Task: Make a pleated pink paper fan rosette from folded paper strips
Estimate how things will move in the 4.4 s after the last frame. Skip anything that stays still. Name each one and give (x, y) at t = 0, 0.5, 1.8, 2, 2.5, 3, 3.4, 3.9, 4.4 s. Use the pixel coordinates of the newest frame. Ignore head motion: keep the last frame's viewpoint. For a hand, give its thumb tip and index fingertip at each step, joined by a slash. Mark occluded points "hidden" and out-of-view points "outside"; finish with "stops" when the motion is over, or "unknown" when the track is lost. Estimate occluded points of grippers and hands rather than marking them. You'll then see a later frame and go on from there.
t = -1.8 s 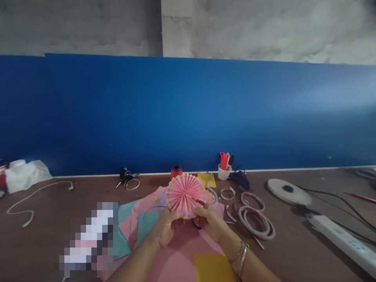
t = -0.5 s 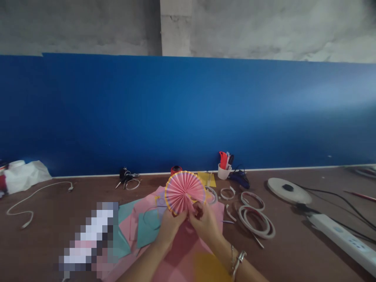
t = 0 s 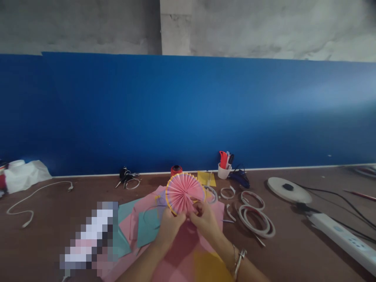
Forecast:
left hand: (185, 213)/(184, 210) (185, 210)/(183, 204) (188, 210)/(185, 202) (188, 211)/(185, 201) (190, 211)/(186, 200) (183, 203)/(181, 200) (185, 205)/(182, 202) (185, 205)/(183, 203) (184, 204)/(184, 199)
right hand: (189, 213)/(192, 208) (188, 213)/(189, 201) (193, 211)/(193, 199) (192, 211)/(190, 202) (190, 211)/(191, 203) (191, 204)/(190, 202) (189, 211)/(188, 213) (192, 208)/(192, 211) (189, 205)/(190, 206)

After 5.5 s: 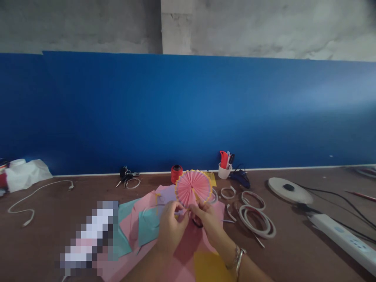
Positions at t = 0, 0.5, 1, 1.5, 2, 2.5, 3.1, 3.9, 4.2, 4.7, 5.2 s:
pink pleated paper fan with yellow edge: (193, 190) (194, 190) (201, 196) (200, 198) (197, 196) (192, 196) (183, 218) (182, 220) (181, 220) (184, 222) (183, 222)
thin white tape roll: (211, 196) (211, 196) (211, 196) (211, 196) (211, 196) (211, 196) (211, 196) (211, 196) (208, 195) (204, 195) (191, 198)
left hand: (187, 212)/(184, 210) (182, 210)/(183, 215) (183, 211)/(186, 215) (182, 211)/(183, 215) (182, 208)/(182, 213) (178, 205)/(177, 205) (179, 214)/(186, 214) (174, 212)/(178, 211) (175, 209)/(179, 210) (180, 209)/(186, 205) (180, 208)/(182, 196)

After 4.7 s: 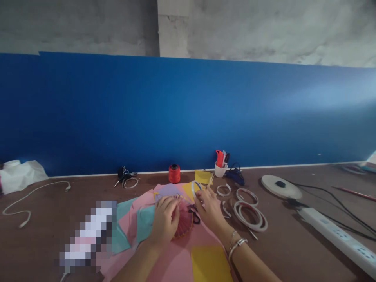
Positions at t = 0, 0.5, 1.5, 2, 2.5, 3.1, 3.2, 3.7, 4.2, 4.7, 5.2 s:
thin white tape roll: (199, 190) (187, 194) (197, 190) (197, 190) (197, 190) (197, 191) (197, 191) (198, 194) (218, 197) stops
left hand: (178, 206)/(183, 202) (177, 205)/(179, 194) (172, 200)/(174, 203) (173, 200)/(175, 204) (174, 201)/(175, 203) (174, 201)/(176, 204) (174, 201)/(176, 204) (170, 200)/(172, 202) (175, 201)/(176, 204) (165, 200)/(167, 191) (166, 203)/(170, 197)
right hand: (197, 198)/(195, 200) (187, 207)/(184, 209) (196, 199)/(193, 201) (196, 200)/(194, 202) (197, 200)/(195, 203) (197, 200)/(195, 204) (197, 200)/(196, 205) (203, 194)/(202, 200) (204, 201)/(196, 189) (196, 200)/(193, 198) (192, 206)/(184, 196)

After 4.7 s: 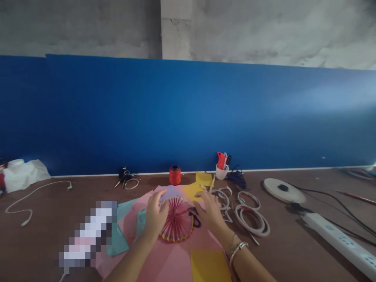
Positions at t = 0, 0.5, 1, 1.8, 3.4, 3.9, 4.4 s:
pink pleated paper fan with yellow edge: (177, 219) (178, 219) (178, 210) (168, 200) (165, 200) stops
left hand: (166, 202)/(168, 192) (166, 204)/(171, 199) (168, 202)/(171, 197) unknown
right hand: (197, 202)/(194, 200) (193, 208)/(185, 198) (196, 201)/(191, 194) (192, 207)/(190, 198) (194, 206)/(194, 195) (190, 210)/(186, 198) (183, 207)/(186, 210)

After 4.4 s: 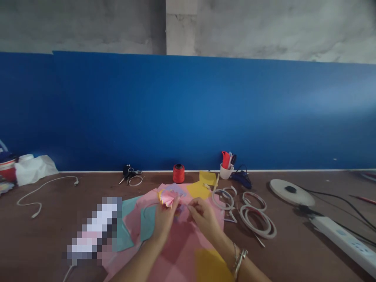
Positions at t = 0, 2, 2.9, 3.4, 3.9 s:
left hand: (179, 196)/(180, 198) (184, 201)/(183, 207) (184, 200)/(184, 203) (184, 201)/(183, 208) (185, 202)/(185, 205)

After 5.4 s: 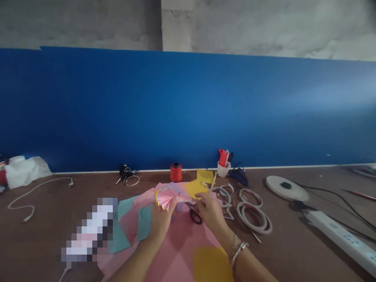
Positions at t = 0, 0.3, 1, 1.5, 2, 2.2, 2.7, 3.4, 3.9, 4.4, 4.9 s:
pink pleated paper fan with yellow edge: (166, 200) (165, 199) (167, 199) (175, 201) (175, 201) (171, 200) (169, 199) (172, 201) stops
left hand: (175, 198)/(174, 198) (173, 195)/(174, 198) (174, 195)/(175, 198) (184, 202)/(185, 208) (184, 203)/(184, 208) (181, 200)/(181, 205) (178, 198)/(179, 199) (181, 200)/(179, 212) (182, 200)/(182, 207) stops
right hand: (197, 200)/(194, 198) (198, 192)/(196, 205) (192, 200)/(195, 204) (187, 205)/(189, 207) (188, 206)/(191, 209) (191, 206)/(190, 206) (194, 209)/(191, 200) (187, 204)/(186, 210) stops

